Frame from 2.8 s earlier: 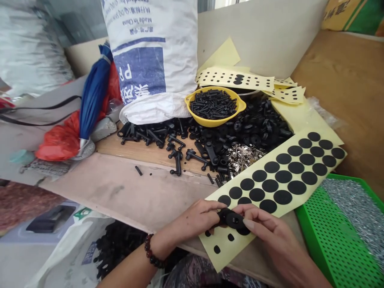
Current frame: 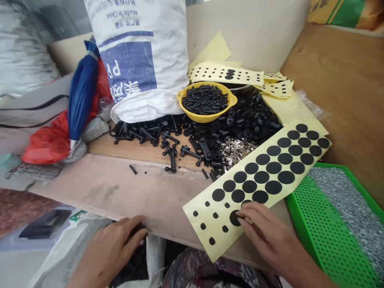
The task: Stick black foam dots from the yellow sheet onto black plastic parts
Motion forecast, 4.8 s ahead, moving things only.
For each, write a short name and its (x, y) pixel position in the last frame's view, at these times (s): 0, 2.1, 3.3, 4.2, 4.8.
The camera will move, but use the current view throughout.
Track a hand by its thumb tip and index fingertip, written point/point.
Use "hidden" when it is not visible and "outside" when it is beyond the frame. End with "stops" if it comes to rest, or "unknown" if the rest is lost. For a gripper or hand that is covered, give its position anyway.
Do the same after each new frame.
black plastic lever part: (172, 158) (194, 194) (218, 216) (218, 215) (211, 218)
black foam dot: (236, 218) (234, 209) (231, 211) (226, 215) (219, 215)
left hand: (147, 227)/(150, 223) (200, 199)/(201, 183) (221, 210)/(233, 212) (226, 211)/(228, 210) (219, 208)/(220, 208)
right hand: (240, 222)/(233, 222) (242, 205)/(246, 216) (237, 211)/(243, 220) (231, 214)/(235, 224) (233, 207)/(224, 205)

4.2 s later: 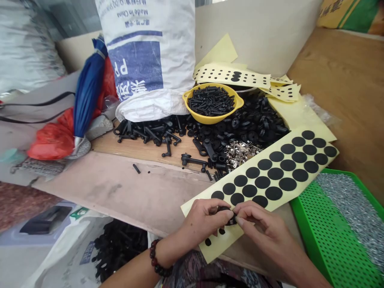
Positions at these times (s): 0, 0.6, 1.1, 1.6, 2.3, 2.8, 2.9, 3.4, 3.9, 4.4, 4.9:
yellow sheet of black foam dots: (261, 182) (261, 182) (261, 182) (258, 184) (257, 189) (254, 186) (256, 186) (259, 185) stops
black plastic lever part: (223, 217) (217, 219) (139, 231) hidden hidden hidden hidden hidden hidden hidden hidden
black plastic lever part: (194, 161) (194, 161) (194, 161) (194, 161) (194, 161) (194, 161) (194, 161) (184, 160) (204, 184) (224, 209) (225, 210)
black foam dot: (217, 196) (217, 196) (217, 196) (217, 196) (216, 198) (214, 201) (213, 203) (221, 205) (231, 207) (238, 211) (235, 212)
left hand: (232, 213)/(233, 213) (225, 210)/(224, 210) (144, 232)/(149, 217) (212, 211)/(215, 205) (213, 217)/(213, 208) (212, 220)/(212, 213) (205, 211)/(207, 209) (196, 166)/(193, 170) (203, 194)/(205, 178) (219, 220)/(233, 201) (217, 223)/(234, 207)
right hand: (237, 217)/(240, 227) (239, 210)/(230, 207) (229, 218)/(220, 216) (224, 199)/(218, 194) (221, 199)/(220, 199) (220, 205)/(220, 210) (221, 206)/(220, 212) unknown

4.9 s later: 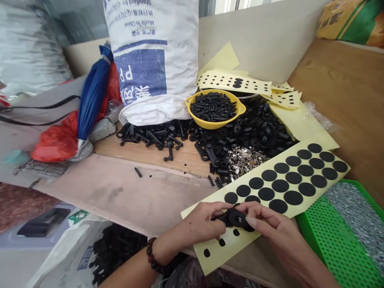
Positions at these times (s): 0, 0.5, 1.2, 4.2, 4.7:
yellow sheet of black foam dots: (267, 194) (267, 194) (267, 194) (262, 186) (263, 192)
black plastic lever part: hidden hidden hidden (164, 148) (223, 230)
left hand: (220, 231)/(238, 214) (224, 228)/(236, 214) (229, 220)/(231, 216) (158, 152)/(161, 148) (219, 201)/(224, 206)
right hand: (247, 217)/(254, 227) (244, 217)/(251, 228) (239, 219)/(246, 229) (244, 209)/(238, 202) (243, 207)/(240, 210)

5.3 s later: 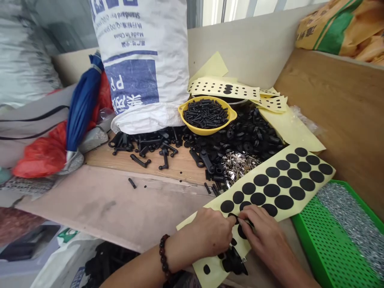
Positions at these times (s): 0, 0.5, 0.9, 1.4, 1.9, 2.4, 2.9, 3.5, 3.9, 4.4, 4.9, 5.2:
black plastic lever part: (233, 260) (215, 253) (206, 221) (202, 226) (203, 228) (205, 230) (215, 236) (201, 218) (183, 204) (183, 204) (186, 202) (215, 218)
black foam dot: (234, 218) (234, 220) (231, 224) (230, 219) (229, 227) (228, 228) (233, 246) (230, 231) (229, 233) (234, 245) (233, 236) (234, 228)
left hand: (228, 229)/(232, 226) (219, 245)/(209, 228) (200, 229)/(199, 232) (200, 229)/(198, 235) (200, 230)/(198, 236) (200, 236)/(201, 228) (207, 248)/(218, 232) (188, 220)/(202, 213) (210, 229)/(225, 227) (215, 229)/(230, 230) (183, 205)/(186, 198) (195, 220)/(203, 222)
right hand: (242, 218)/(241, 225) (243, 226)/(243, 232) (242, 232)/(239, 234) (244, 226)/(245, 234) (242, 225)/(244, 231) (241, 232)/(241, 239) (247, 246)/(250, 253) (242, 229)/(243, 236) (241, 232)/(240, 239) (248, 247)/(248, 257) (248, 240)/(246, 246) (246, 228)/(248, 239)

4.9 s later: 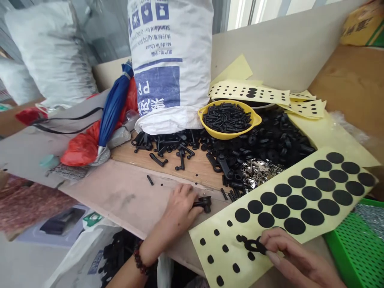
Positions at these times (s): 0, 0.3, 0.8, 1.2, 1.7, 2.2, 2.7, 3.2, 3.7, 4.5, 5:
black plastic lever part: (202, 203) (232, 224) (241, 235) (250, 241) (255, 259) (250, 250) (244, 249) (244, 249) (244, 252) (245, 254) (245, 254)
black foam dot: (253, 245) (255, 236) (263, 242) (268, 247) (271, 251) (268, 256) (264, 255) (261, 254) (258, 254) (259, 258) (258, 258)
left hand: (199, 205)/(203, 199) (211, 222)/(219, 225) (240, 247)/(251, 247) (253, 252)/(261, 244) (250, 268)/(256, 251) (247, 265)/(257, 251) (241, 243)/(256, 244) (243, 240)/(253, 240) (245, 242)/(256, 250) (244, 251)/(259, 261) (241, 253)/(259, 259)
right hand: (270, 253)/(268, 259) (269, 239)/(271, 252) (272, 243)/(273, 257) (277, 247)/(279, 261) (283, 252)/(286, 265) (280, 254)/(283, 268) (275, 253)/(282, 270) (272, 251)/(279, 267) (268, 251)/(274, 267) stops

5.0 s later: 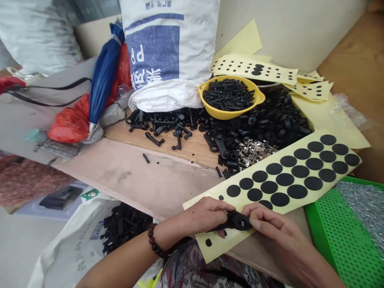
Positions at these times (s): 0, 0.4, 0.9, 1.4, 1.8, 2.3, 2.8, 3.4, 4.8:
black plastic lever part: (231, 221) (230, 221) (229, 222) (228, 223) (231, 222) (232, 222) (229, 213) (234, 218) hidden
black foam dot: (242, 222) (241, 223) (238, 223) (238, 225) (239, 225) (239, 226) (239, 216) (233, 206) hidden
left hand: (228, 219)/(243, 224) (227, 220)/(243, 224) (227, 221)/(240, 221) (227, 221)/(241, 223) (235, 227)/(241, 224) (237, 223)/(236, 221) (236, 217)/(236, 210) (243, 207)/(239, 200) (225, 243)/(229, 226)
right hand: (249, 217)/(255, 231) (251, 218)/(257, 233) (245, 218)/(253, 232) (244, 219)/(251, 231) (244, 221)/(250, 233) (242, 223)/(251, 235) (260, 221)/(244, 221) (230, 225)/(229, 190) unknown

